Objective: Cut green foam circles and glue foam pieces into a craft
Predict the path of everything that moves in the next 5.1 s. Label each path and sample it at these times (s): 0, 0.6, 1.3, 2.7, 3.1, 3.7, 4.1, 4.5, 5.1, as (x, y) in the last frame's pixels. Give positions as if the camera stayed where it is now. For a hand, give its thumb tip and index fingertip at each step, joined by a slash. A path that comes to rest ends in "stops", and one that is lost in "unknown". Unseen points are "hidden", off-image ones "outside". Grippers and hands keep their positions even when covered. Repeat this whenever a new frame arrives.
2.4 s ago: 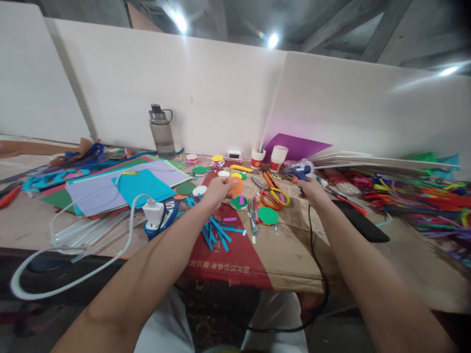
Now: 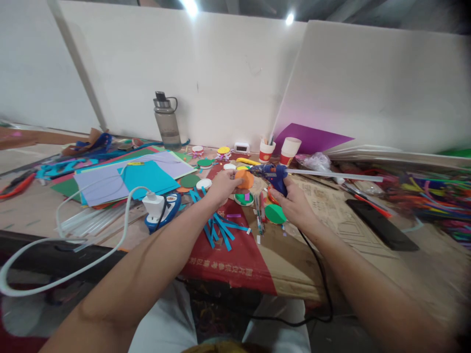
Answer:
orange and lavender foam disc: (245, 180) (243, 179) (242, 178) (242, 177) (240, 176) (237, 174) (241, 175) (251, 187) (252, 188)
blue hot glue gun: (276, 176) (273, 176) (273, 177) hidden (319, 189) (319, 194) stops
small purple foam strip: (247, 196) (247, 196) (247, 196) (247, 196) (247, 196) (245, 195) (258, 183) (259, 179) (257, 182)
left hand: (250, 180)/(246, 177) (247, 180)/(245, 176) (248, 178)/(244, 175) (244, 178)/(243, 174) (241, 177)/(242, 172) (239, 175)/(238, 170) (242, 177)/(241, 172) (251, 189)/(254, 183) (255, 190)/(256, 185)

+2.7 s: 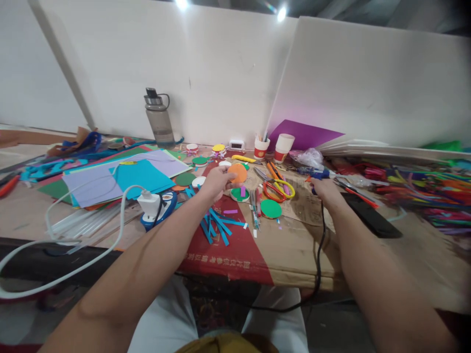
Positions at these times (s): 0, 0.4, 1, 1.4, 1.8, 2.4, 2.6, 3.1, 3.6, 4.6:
orange and lavender foam disc: (237, 174) (235, 173) (233, 171) (237, 172) (246, 183) stops
small purple foam strip: (243, 192) (243, 192) (241, 191) (253, 179) (254, 175) (251, 178) (253, 178) (253, 179) (252, 172) (250, 172)
left hand: (239, 175)/(239, 171) (237, 174)/(237, 168) (234, 172)/(233, 167) (237, 174)/(236, 169) (247, 185)/(249, 180) (251, 187)/(251, 181) (251, 187)/(251, 181) (254, 185)/(253, 181) (249, 186)/(250, 181) (245, 184)/(250, 180)

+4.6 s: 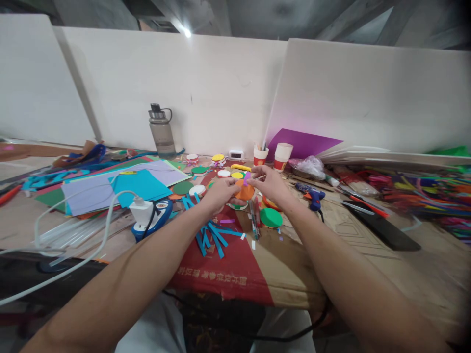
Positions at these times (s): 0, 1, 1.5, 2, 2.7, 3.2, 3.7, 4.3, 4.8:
orange and lavender foam disc: (245, 191) (246, 191) (245, 191) (245, 190) (243, 187) (244, 187) (243, 183) (238, 183) (247, 177)
small purple foam strip: (247, 178) (249, 179) (249, 178) (249, 177) (246, 176) (247, 174) (244, 172) (243, 170) (249, 164)
left hand: (243, 191)/(248, 187) (244, 193)/(250, 188) (245, 193)/(248, 190) (244, 191)/(247, 188) (242, 190)/(248, 186) (242, 188)/(247, 184) (242, 184)/(244, 178) (240, 185)/(247, 177) (233, 197)/(230, 195)
right hand: (248, 181)/(250, 172) (247, 183)/(252, 168) (247, 183)/(251, 169) (247, 182)/(252, 168) (250, 178)/(254, 167) (247, 179)/(251, 168) (252, 177)/(246, 174) (241, 182)/(245, 182) (253, 177)/(258, 177)

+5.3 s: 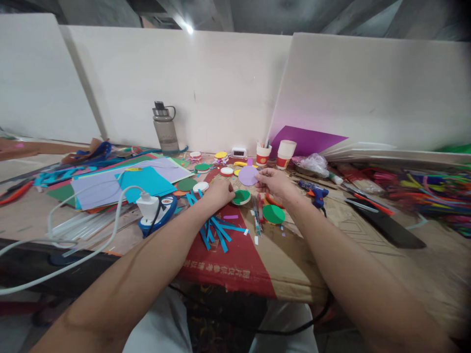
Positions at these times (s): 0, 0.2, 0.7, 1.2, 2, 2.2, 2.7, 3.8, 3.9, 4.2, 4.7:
small purple foam strip: (249, 162) (249, 163) (250, 162) (250, 163) (245, 165) (245, 165) (243, 165) (241, 166) (242, 166) (241, 165) (238, 165)
green foam circle: (241, 197) (240, 195) (241, 186) (242, 185) (246, 185) hidden hidden hidden hidden hidden (242, 181)
left hand: (229, 194)/(232, 196) (230, 192)/(232, 194) (233, 189)/(235, 183) (241, 178)/(240, 184) (244, 178)/(243, 181) (242, 179)/(242, 183) (244, 181)/(242, 182) (247, 184)/(244, 184) (247, 183)/(244, 184) (246, 184)/(243, 185) (244, 180)/(242, 182)
right hand: (253, 177)/(258, 177) (251, 177)/(257, 178) (254, 178)/(259, 177) (253, 177)/(259, 177) (253, 178)/(255, 179) (253, 178)/(257, 178) (251, 177)/(252, 178) (247, 181)/(248, 178) (246, 181)/(248, 179) (246, 182)/(247, 179) (251, 173)/(254, 171)

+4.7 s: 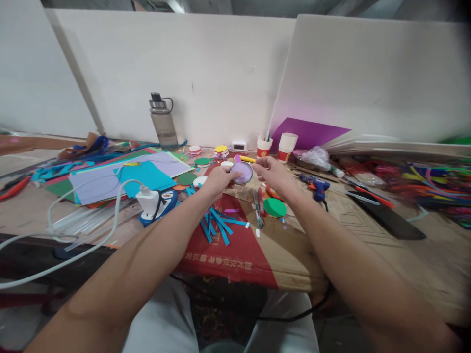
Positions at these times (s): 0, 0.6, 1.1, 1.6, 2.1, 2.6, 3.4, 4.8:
orange and lavender foam disc: (241, 174) (236, 170) (220, 153) (225, 156) (231, 161) (234, 163) (242, 169) (244, 170)
small purple foam strip: (238, 159) (232, 155) (213, 143) (217, 144) (225, 148) (228, 149) (237, 154) (236, 156)
green foam circle: (243, 175) (239, 171) (222, 154) (226, 157) (232, 162) (236, 164) (244, 170) (245, 170)
small purple foam strip: (230, 210) (230, 210) (230, 210) (230, 210) (236, 212) (246, 183) (255, 177) (249, 178)
left hand: (244, 174)/(242, 176) (240, 169)/(237, 171) (223, 153)/(218, 154) (226, 155)/(223, 156) (234, 160)/(232, 161) (237, 163)/(236, 162) (246, 170)/(244, 167) (251, 174)/(245, 169)
right hand: (251, 166)/(254, 165) (271, 158)/(269, 156) (229, 205)/(223, 206) (238, 204)/(233, 205) (237, 210)/(237, 216) (243, 183)/(250, 184) (255, 178)/(259, 177) (250, 182)/(256, 182)

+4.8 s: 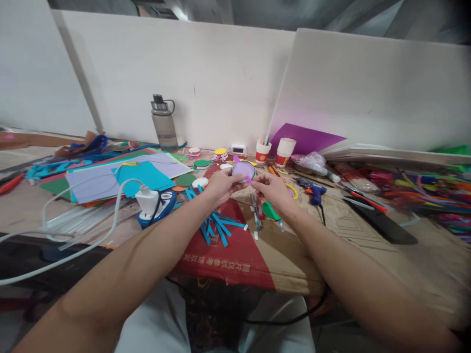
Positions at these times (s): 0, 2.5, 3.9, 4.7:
orange and lavender foam disc: (244, 173) (234, 169) stops
blue hot glue gun: (316, 191) (303, 161) (267, 176) (268, 175)
small purple foam strip: (249, 180) (242, 202) stops
left hand: (250, 176)/(245, 171) (234, 172)/(231, 168) stops
right hand: (250, 184)/(255, 185) (290, 176)/(292, 165) (265, 191)/(263, 174) (266, 191)/(264, 173)

